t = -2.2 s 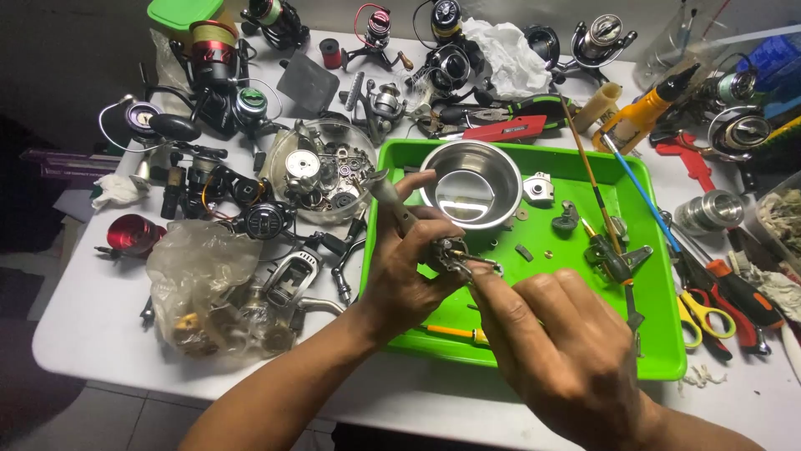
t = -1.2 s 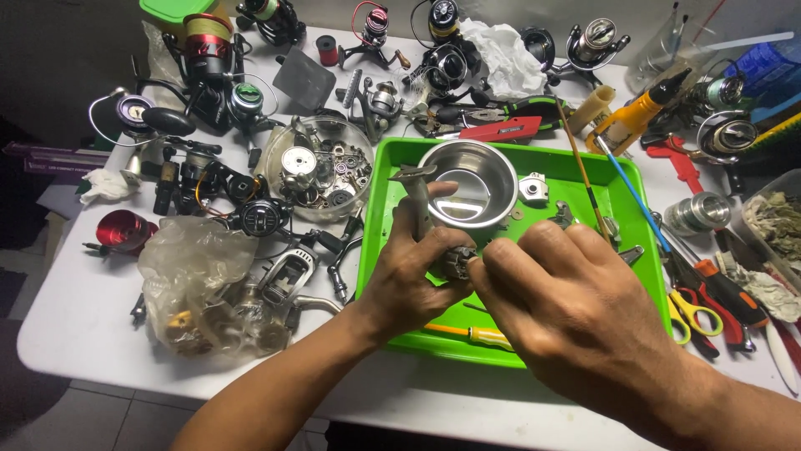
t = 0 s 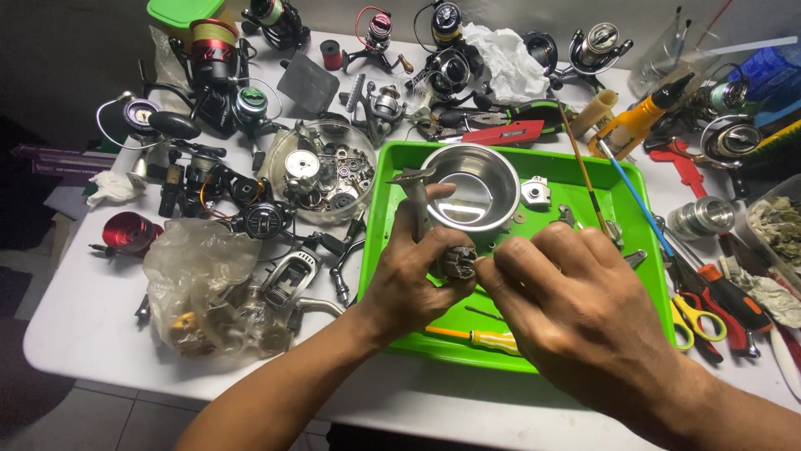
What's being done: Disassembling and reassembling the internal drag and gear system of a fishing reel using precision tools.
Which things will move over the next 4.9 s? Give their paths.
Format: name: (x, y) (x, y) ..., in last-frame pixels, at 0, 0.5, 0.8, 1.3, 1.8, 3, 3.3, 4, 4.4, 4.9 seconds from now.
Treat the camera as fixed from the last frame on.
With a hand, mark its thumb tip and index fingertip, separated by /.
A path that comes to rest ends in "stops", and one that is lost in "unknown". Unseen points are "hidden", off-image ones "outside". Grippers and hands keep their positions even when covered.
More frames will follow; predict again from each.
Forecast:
silver fishing reel body: (442, 247) (447, 260) (445, 271) (455, 281) (459, 286) (453, 285) (460, 297) (465, 303) stops
metal tweezers: hidden (526, 266) (506, 284) (483, 287) (479, 289) (511, 305) (493, 307) (484, 306) stops
left hand: (476, 267)/(468, 247) (479, 286)/(475, 263) (474, 291)/(477, 277) (475, 300)/(493, 283) (479, 303)/(493, 285) (488, 304)/(490, 289) (490, 320)/(494, 298) (487, 330)/(496, 300) stops
right hand: (497, 268)/(501, 276) (545, 280)/(523, 253) (528, 300)/(525, 278) (519, 322)/(499, 291) (512, 318)/(496, 291) (537, 311)/(531, 297) (520, 331)/(513, 304) (514, 332)/(497, 307) (516, 325)/(499, 311) (511, 319)/(493, 303)

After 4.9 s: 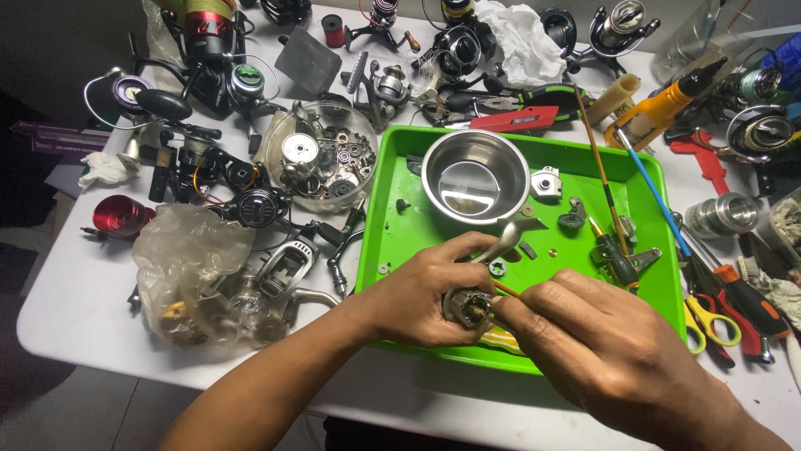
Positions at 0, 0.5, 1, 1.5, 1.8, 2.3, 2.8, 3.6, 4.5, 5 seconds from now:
silver fishing reel body: (468, 302) (469, 299) (467, 298) (465, 292) (463, 289) (461, 291) (461, 295) (455, 261) (456, 287) (450, 303)
metal tweezers: hidden hidden hidden hidden hidden hidden hidden (594, 288) (581, 311) (581, 311)
yellow and white screwdriver: (498, 340) (498, 340) (498, 340) (498, 340) (498, 340) (498, 340) (498, 340) (498, 340) (521, 344) (662, 292)
left hand: (485, 326)/(496, 299) (489, 324)/(496, 301) (492, 324)/(501, 304) (495, 325)/(500, 305) (494, 325)/(504, 305) (484, 327)/(485, 319) (488, 330)/(481, 325) (481, 290)/(469, 286) (473, 334)/(471, 292) (465, 346)/(457, 335)
right hand: (515, 325)/(496, 305) (516, 323)/(496, 299) (517, 322)/(502, 299) (519, 317)/(508, 297) (520, 317)/(505, 296) (524, 316)/(507, 290) (507, 306)/(500, 287) (573, 293)/(578, 276) (549, 362)/(542, 326) (740, 261)/(731, 229)

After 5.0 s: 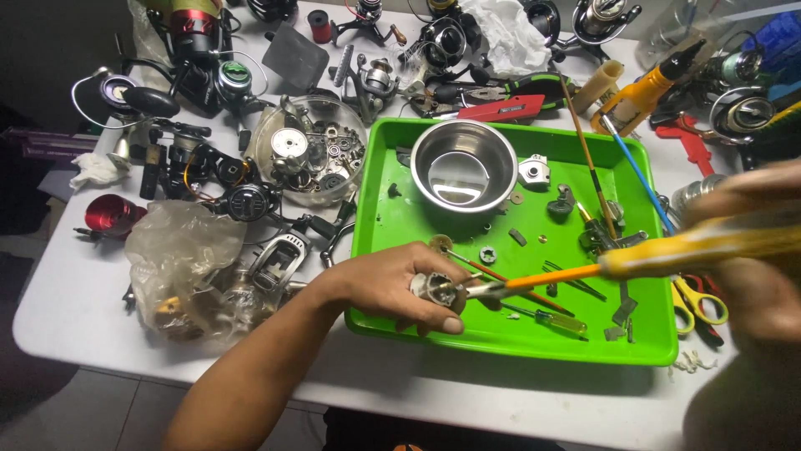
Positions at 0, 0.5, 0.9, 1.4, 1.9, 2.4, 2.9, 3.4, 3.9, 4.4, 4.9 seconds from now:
silver fishing reel body: (441, 288) (446, 295) (447, 297) (448, 302) (447, 304) (449, 304) (451, 302) (449, 294) (449, 295) (445, 286) (425, 255)
yellow and white screwdriver: (638, 261) (555, 250) (555, 253) (549, 256) (546, 260) (545, 267) (553, 271) (555, 255) (553, 254) (555, 264) (549, 293)
left hand: (456, 329)/(449, 320) (456, 331)/(476, 321) (458, 335)/(444, 329) (458, 343)/(435, 334) (457, 345)/(436, 331) (462, 345)/(443, 337) (463, 341)/(447, 336) (461, 328)/(441, 325) (462, 329)/(445, 326) (462, 319)/(476, 314) (456, 275)/(441, 260)
right hand: (720, 235)/(711, 204) (616, 246)/(632, 199) (612, 249)/(627, 208) (606, 252)/(611, 213) (600, 258)/(607, 218) (584, 266)/(592, 235) (602, 258)/(620, 253) (595, 258)/(627, 239) (599, 237)/(588, 195) (615, 271)/(607, 207) (614, 323)/(634, 242)

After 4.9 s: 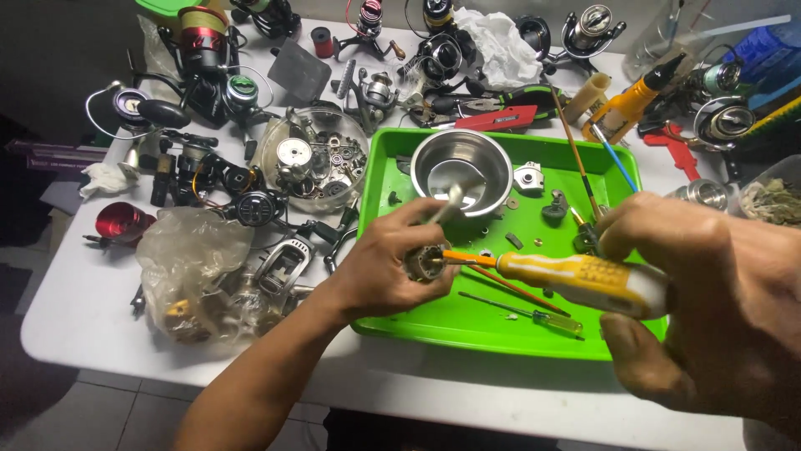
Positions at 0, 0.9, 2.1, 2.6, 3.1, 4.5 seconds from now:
silver fishing reel body: (428, 257) (414, 229) (415, 228) (415, 231) (416, 231) (422, 245)
yellow and white screwdriver: (544, 272) (510, 252) (508, 250) (507, 247) (508, 252) (487, 252)
left hand: (457, 275)/(442, 262) (444, 245)/(423, 219) (442, 242)/(424, 219) (442, 246)/(421, 223) (442, 245)/(422, 222) (447, 264)/(418, 238)
right hand: (607, 312)/(622, 237) (534, 275)/(608, 284) (529, 286)/(596, 271) (548, 268)/(582, 235) (533, 264)/(599, 269) (546, 271)/(516, 250)

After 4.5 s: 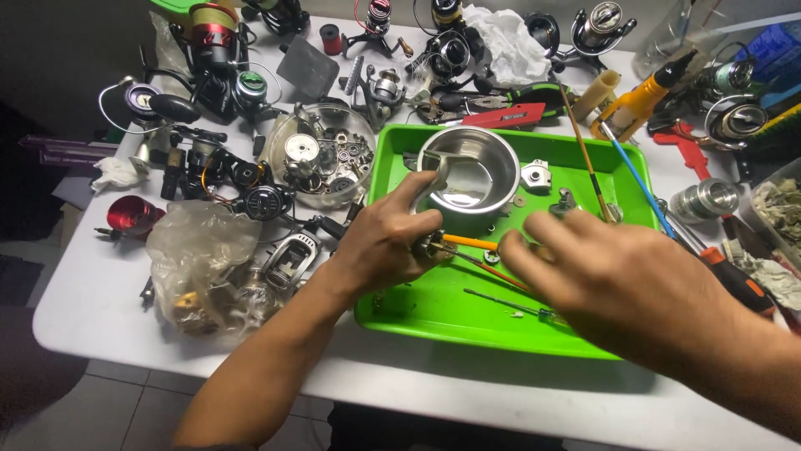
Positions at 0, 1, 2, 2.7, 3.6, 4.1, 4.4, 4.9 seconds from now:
yellow and white screwdriver: (492, 247) (510, 257) (475, 255) (483, 252) (499, 277) (490, 274) (493, 284) (504, 264)
left hand: (452, 260)/(423, 233) (445, 254)/(422, 236) (439, 259)/(424, 242) (426, 227)/(419, 225) (436, 216)/(420, 216) (435, 220)/(421, 219) (441, 224)/(420, 220) (425, 204)/(414, 217)
right hand: (551, 267)/(521, 245) (526, 239)/(509, 258) (510, 270)/(492, 247) (494, 280)/(508, 268) (524, 296)/(522, 288) (518, 298)/(511, 282) (513, 314)/(509, 293) (518, 272)/(536, 272)

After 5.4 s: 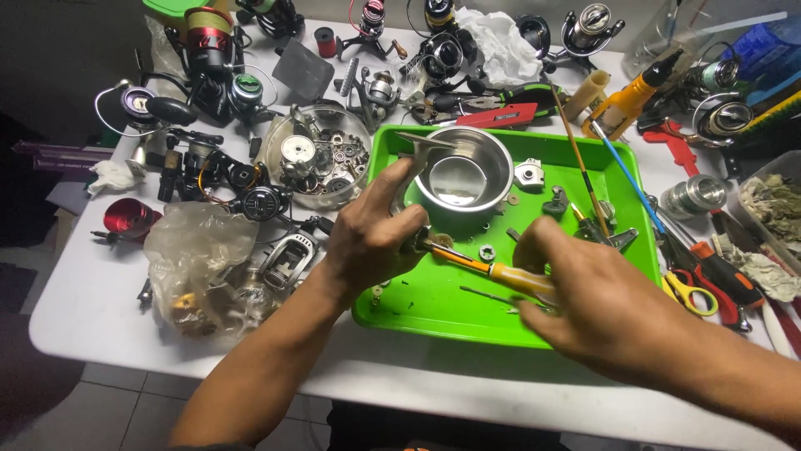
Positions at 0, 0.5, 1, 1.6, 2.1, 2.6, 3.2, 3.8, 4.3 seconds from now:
yellow and white screwdriver: (503, 273) (501, 276) (490, 272) (497, 270) (491, 270) (491, 266) (484, 269) (491, 269) (485, 270)
left hand: (441, 218)/(408, 222) (410, 205)/(406, 219) (423, 208)/(407, 220) (410, 210)/(409, 223) (407, 217)/(409, 223) (410, 213)/(405, 215) (403, 211)/(403, 223) (415, 209)/(406, 223) (410, 204)/(404, 218)
right hand: (524, 309)/(526, 268) (493, 319)/(514, 268) (497, 271)/(494, 271) (498, 276)/(505, 269) (498, 270)/(493, 295) (499, 291)/(504, 263) (492, 276)/(483, 285) (500, 266)/(490, 271) (485, 276)/(483, 285)

